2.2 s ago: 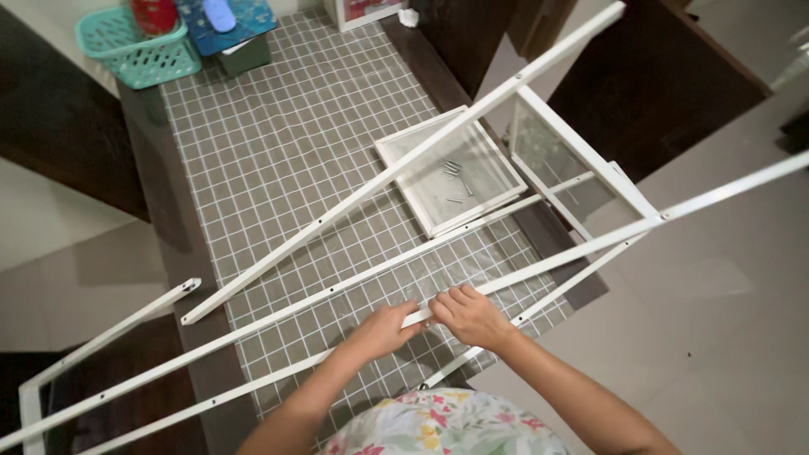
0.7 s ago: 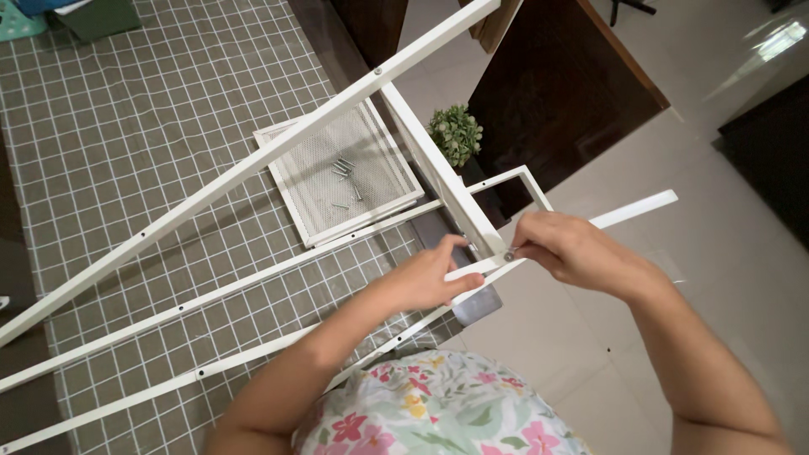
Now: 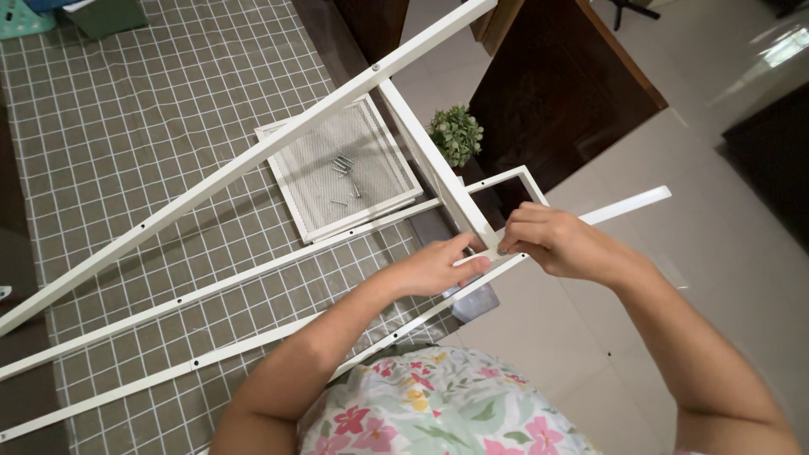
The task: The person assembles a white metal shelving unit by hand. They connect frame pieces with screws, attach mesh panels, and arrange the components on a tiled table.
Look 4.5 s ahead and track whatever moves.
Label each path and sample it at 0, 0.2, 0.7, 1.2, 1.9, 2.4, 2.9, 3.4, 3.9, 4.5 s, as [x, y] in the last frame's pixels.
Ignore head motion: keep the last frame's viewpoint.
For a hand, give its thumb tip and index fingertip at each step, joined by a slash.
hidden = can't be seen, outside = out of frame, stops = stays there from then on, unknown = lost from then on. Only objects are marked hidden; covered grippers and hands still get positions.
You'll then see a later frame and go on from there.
left hand: [487, 262]/[481, 250] [488, 265]/[481, 252] [491, 268]/[482, 257] [490, 266]/[485, 256] [487, 275]/[487, 267] [488, 271]/[483, 263] [486, 276]/[487, 256] [484, 271]/[479, 259] [477, 275]/[482, 262] [486, 266]/[483, 254]
right hand: [512, 251]/[508, 248] [515, 254]/[507, 252] [513, 254]/[503, 252] [508, 254]/[504, 235] [469, 268]/[465, 261] [537, 253]/[533, 244] [503, 290]/[473, 279] [541, 259]/[541, 252] [468, 273]/[455, 266] [535, 234]/[526, 229]

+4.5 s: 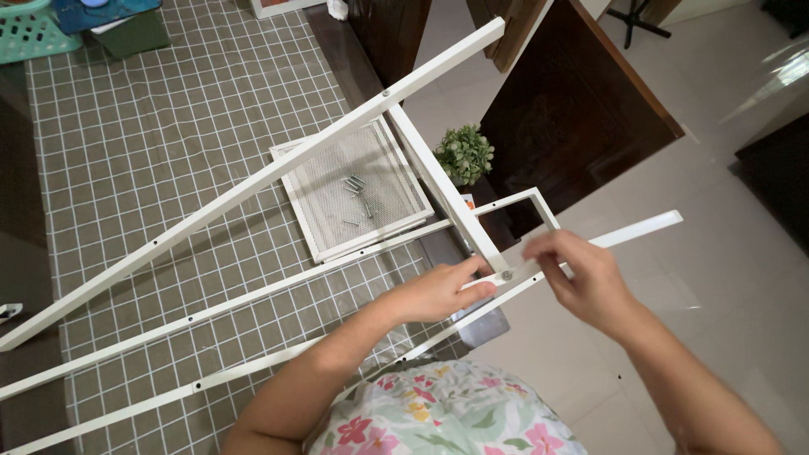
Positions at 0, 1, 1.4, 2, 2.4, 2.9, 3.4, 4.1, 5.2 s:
metal Allen key: [518, 264] [521, 276] [521, 275] [522, 273] [515, 280] [506, 288] [506, 261] hidden hidden
left hand: [493, 287]/[489, 275] [491, 290]/[486, 280] [489, 291]/[484, 279] [490, 289]/[485, 278] [490, 295]/[466, 292] [485, 295]/[483, 283] [487, 291]/[483, 274] [491, 290]/[487, 276] [486, 275]/[480, 266]
right hand: [541, 258]/[533, 253] [552, 277]/[545, 270] [472, 273]/[462, 260] [560, 278]/[549, 278] [489, 255]/[477, 258] [518, 318]/[505, 321] [513, 242]/[510, 242] [518, 285]/[513, 274] [437, 262]/[426, 261]

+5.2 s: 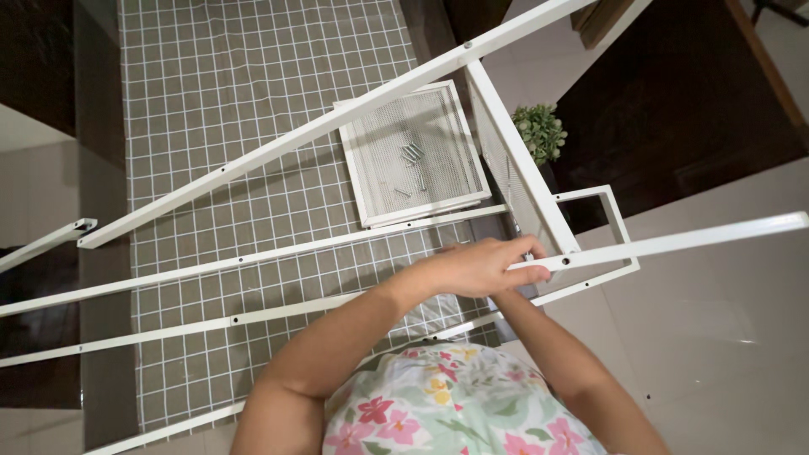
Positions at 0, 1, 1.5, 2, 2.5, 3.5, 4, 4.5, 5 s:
white metal bar: [354, 300] [362, 301] [364, 299] [364, 297] [362, 298] [361, 307] [362, 321] [357, 320] [347, 316]
white metal bar: [329, 120] [329, 120] [329, 120] [329, 120] [329, 120] [329, 120] [329, 97] stops
white-framed mesh shelf panel: [512, 171] [512, 171] [512, 171] [512, 171] [512, 171] [512, 171] [526, 165] stops
silver screw: [468, 45] [468, 45] [468, 45] [478, 31] [476, 31] [487, 30] [483, 25] [483, 31] [485, 32]
left hand: [549, 276]/[542, 263] [567, 288]/[560, 273] [562, 286]/[556, 271] [563, 282]/[554, 268] [563, 284]/[555, 268] [554, 307]/[545, 284] [513, 325]/[516, 306] [479, 319]/[497, 302] [467, 304]/[472, 299]
right hand: [490, 245]/[478, 242] [539, 7]/[536, 10] [511, 22]/[503, 24] [508, 24]/[503, 28] [509, 29]/[500, 31] [520, 33]/[508, 33] [512, 33]/[495, 34] [506, 41]/[500, 39] [511, 41]/[498, 41]

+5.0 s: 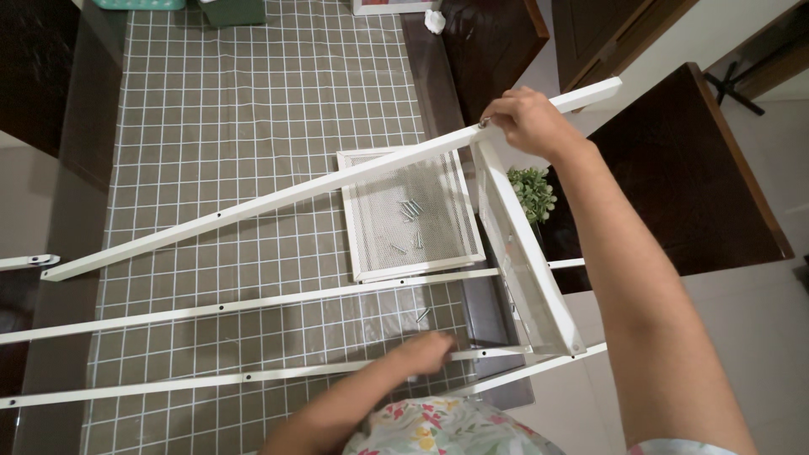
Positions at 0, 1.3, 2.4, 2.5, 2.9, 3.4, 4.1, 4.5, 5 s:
white metal bar: [322, 369] [348, 358] stops
white metal bar: [334, 179] [329, 187] [348, 172] [346, 175] [344, 177] [337, 183] [317, 190] stops
white-framed mesh shelf panel: [518, 252] [516, 264] [514, 266] [507, 266] [503, 263] stops
metal Allen key: [488, 120] [490, 131] hidden hidden [508, 131] [494, 116] [478, 118] [482, 124] [487, 130]
left hand: [445, 358]/[451, 352] [460, 158]/[439, 150] [472, 157]/[451, 148] [474, 158]/[452, 145] [472, 155]/[450, 146] [464, 157]/[444, 149] [456, 159]/[435, 147] [456, 157]/[439, 146] [460, 153]/[437, 144]
right hand: [500, 119]/[488, 117] [512, 132]/[484, 121] [474, 107]/[472, 102] [468, 120]/[465, 117] [517, 145]/[515, 141] [508, 95]/[503, 90] [472, 87]/[470, 86] [450, 113]/[447, 110] [503, 138]/[502, 137]

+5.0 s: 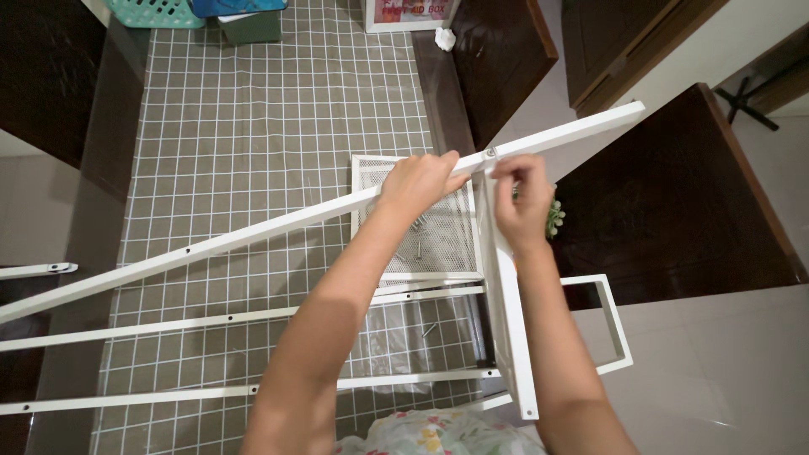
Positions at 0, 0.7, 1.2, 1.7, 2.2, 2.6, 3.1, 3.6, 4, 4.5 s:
white metal bar: [322, 211] [319, 198] [321, 200] [317, 197] [316, 201] [314, 195] [314, 182] [315, 186] [318, 185] [313, 191]
white-framed mesh shelf panel: [504, 291] [505, 293] [509, 291] [516, 291] [515, 291] [515, 288] [520, 293] [519, 295] [519, 297] [516, 291]
metal Allen key: [493, 159] [508, 157] [518, 155] [519, 136] [511, 146] [505, 154] [527, 149] [518, 139] [515, 146] [512, 155]
silver screw: [489, 153] [500, 152] [507, 152] [508, 149] [508, 147] [508, 146] [510, 152] [513, 154] [511, 153] [507, 151]
left hand: [466, 178]/[444, 169] [480, 179]/[458, 164] [483, 175]/[458, 164] [482, 175]/[461, 162] [480, 173]/[462, 159] stops
right hand: [509, 167]/[508, 166] [484, 123]/[479, 114] [528, 170]/[528, 162] [543, 118]/[533, 107] [482, 124]/[479, 115] [514, 162]/[517, 153] [552, 147]/[551, 141] [514, 104]/[509, 97] [488, 133]/[469, 121] [522, 168]/[517, 154]

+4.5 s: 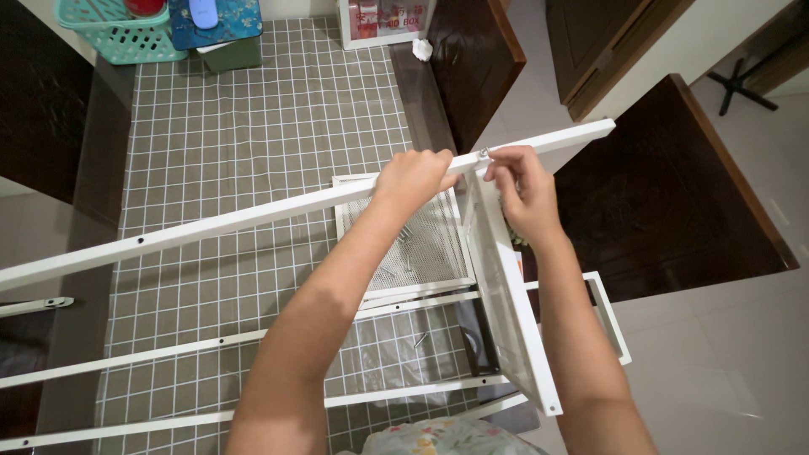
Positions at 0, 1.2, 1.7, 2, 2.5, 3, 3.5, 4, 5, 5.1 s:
white metal bar: [301, 203] [304, 202] [302, 200] [306, 197] [307, 195] [303, 196] [302, 199] [317, 196] [311, 192] [312, 190]
white-framed mesh shelf panel: [504, 289] [507, 294] [502, 299] [500, 302] [498, 304] [496, 302] [492, 300] [491, 297] [499, 309] [498, 311]
metal Allen key: [487, 157] [503, 144] [503, 148] [508, 152] [540, 160] hidden hidden hidden hidden hidden
silver screw: [483, 153] [488, 156] [493, 160] [494, 162] [494, 165] [488, 165] [483, 163] [488, 159] hidden hidden
left hand: [457, 178]/[439, 167] [462, 184]/[442, 171] [466, 187]/[444, 173] [467, 189]/[446, 176] [466, 191]/[445, 178] [465, 190]/[443, 177] [464, 187]/[442, 175] [461, 186]/[440, 174] [485, 196]/[467, 182] [484, 195]/[466, 182]
right hand: [498, 169]/[491, 155] [523, 123]/[522, 131] [520, 130]/[518, 128] [527, 138]/[524, 137] [557, 139]/[552, 134] [488, 160]/[497, 161] [489, 159]/[504, 153] [480, 159]/[497, 156] [512, 170]/[519, 169] [510, 171]/[523, 168]

